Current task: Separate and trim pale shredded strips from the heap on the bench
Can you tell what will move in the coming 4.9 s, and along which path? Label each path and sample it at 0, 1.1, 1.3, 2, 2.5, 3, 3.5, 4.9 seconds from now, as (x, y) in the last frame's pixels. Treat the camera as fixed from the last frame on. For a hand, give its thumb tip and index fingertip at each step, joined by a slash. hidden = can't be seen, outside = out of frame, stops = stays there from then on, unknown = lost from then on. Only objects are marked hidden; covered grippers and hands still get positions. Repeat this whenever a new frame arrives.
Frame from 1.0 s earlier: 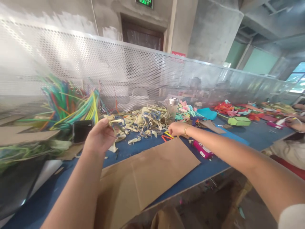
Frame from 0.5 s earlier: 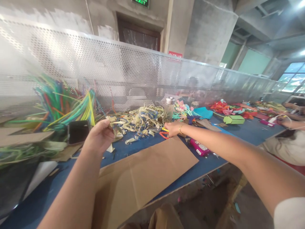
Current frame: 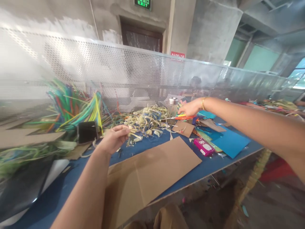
scissors with orange and yellow handles: (180, 117) (175, 152) (173, 151) (177, 141) (180, 150) (178, 152) stops
small bunch of pale shredded strips: (133, 135) (136, 142) (137, 143) (131, 133) (119, 133) (119, 131) (121, 126) (129, 128)
left hand: (130, 131)/(128, 130) (135, 140)/(133, 139) (137, 142)/(136, 140) (132, 133)/(130, 133) (123, 126)/(121, 126) (122, 125)/(122, 125) (119, 122)/(121, 118) (124, 124)/(126, 123)
right hand: (186, 119)/(179, 116) (162, 148)/(159, 162) (159, 147)/(157, 161) (165, 143)/(165, 151) (180, 154)/(181, 145) (152, 138)/(152, 140) (131, 134)/(131, 135) (145, 132)/(144, 133)

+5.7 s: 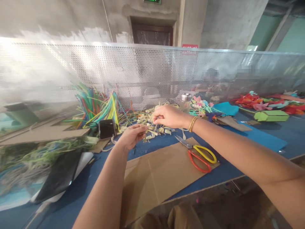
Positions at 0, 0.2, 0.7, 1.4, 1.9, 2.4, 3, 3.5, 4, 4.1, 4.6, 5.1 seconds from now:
small bunch of pale shredded strips: (151, 130) (150, 131) (148, 126) (148, 128) (150, 126) (151, 126) (151, 126) (152, 127) (154, 132) (155, 132) (154, 128) (155, 135)
left hand: (149, 128)/(146, 128) (151, 130)/(146, 131) (150, 127)/(147, 127) (150, 129)/(147, 131) (149, 125)/(147, 127) (152, 127)/(150, 126) (151, 124)/(148, 126) (153, 126)/(149, 129) (155, 134)/(155, 134) (156, 134)/(156, 134) (156, 129)/(153, 129) (153, 133)/(152, 136)
right hand: (156, 122)/(156, 124) (151, 126)/(152, 128) (148, 123)/(149, 123) (150, 125)/(150, 128) (154, 126)/(154, 127) (151, 124)/(152, 125) (152, 126)/(152, 128) (154, 127)/(156, 131) (155, 131)/(156, 132) (155, 132)/(157, 133) (155, 128)/(154, 128) (157, 132)/(157, 133)

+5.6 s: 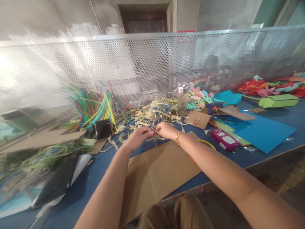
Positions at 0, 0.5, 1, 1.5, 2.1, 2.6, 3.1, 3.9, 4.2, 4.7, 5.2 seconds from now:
left hand: (154, 132)/(153, 136) (157, 140)/(156, 139) (158, 140)/(155, 140) (158, 141)/(155, 141) (157, 140)/(153, 140) (157, 142)/(153, 141) (152, 134)/(153, 133) (151, 130)/(151, 129) stops
right hand: (155, 134)/(156, 135) (160, 135)/(159, 136) (156, 136)/(157, 139) (158, 137)/(155, 135) (158, 140)/(157, 140) (155, 139)/(157, 139) (155, 133)/(156, 133) (154, 129)/(157, 132) (155, 127)/(156, 130) (156, 123)/(154, 122) (156, 125)/(156, 127)

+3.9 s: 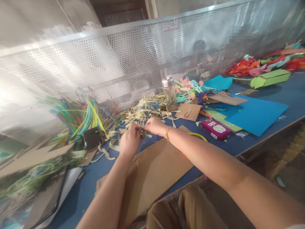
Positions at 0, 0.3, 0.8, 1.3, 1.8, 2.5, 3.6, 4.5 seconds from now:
small bunch of pale shredded strips: (142, 132) (143, 130) (142, 129) (142, 132) (142, 131) (142, 126) (142, 125) (137, 126)
left hand: (139, 131)/(140, 130) (141, 131)/(141, 129) (141, 131)/(140, 130) (141, 132)/(142, 131) (139, 131)/(141, 130) (138, 129)/(137, 130) (140, 129)/(140, 131) (139, 128)/(135, 124)
right hand: (144, 129)/(147, 132) (145, 127)/(146, 130) (144, 123)/(143, 122) (144, 126)/(145, 127) (144, 126)/(143, 126) (148, 121)/(149, 124) (147, 122)/(145, 121) (140, 126)/(140, 125)

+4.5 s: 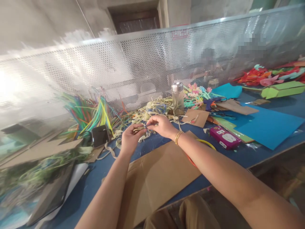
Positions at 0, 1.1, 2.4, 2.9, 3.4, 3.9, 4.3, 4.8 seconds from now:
scissors with orange and yellow handles: (197, 146) (197, 146) (197, 146) (197, 146) (197, 146) (197, 146) (190, 148) (178, 144)
small bunch of pale shredded strips: (145, 128) (144, 128) (146, 129) (137, 131) (136, 130) (134, 131) (137, 130) (137, 128)
left hand: (147, 129)/(143, 125) (146, 130)/(146, 129) (145, 128)/(142, 130) (137, 125)/(134, 127) (138, 126)/(135, 126) (137, 126)/(134, 127) (140, 127)/(138, 128) (139, 126)/(137, 128)
right hand: (148, 128)/(148, 127) (146, 127)/(148, 129) (149, 125)/(150, 127) (152, 122)/(152, 121) (152, 125)/(153, 127) (173, 126)/(174, 126) (197, 152)/(190, 140) (182, 149)/(179, 144)

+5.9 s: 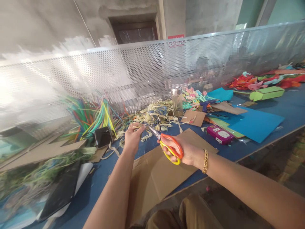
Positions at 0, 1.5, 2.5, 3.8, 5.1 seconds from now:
scissors with orange and yellow handles: (165, 141) (162, 144) (158, 145) (156, 144) (156, 145)
right hand: (161, 138)/(162, 144) (159, 141)/(161, 146) (158, 137)/(154, 145) stops

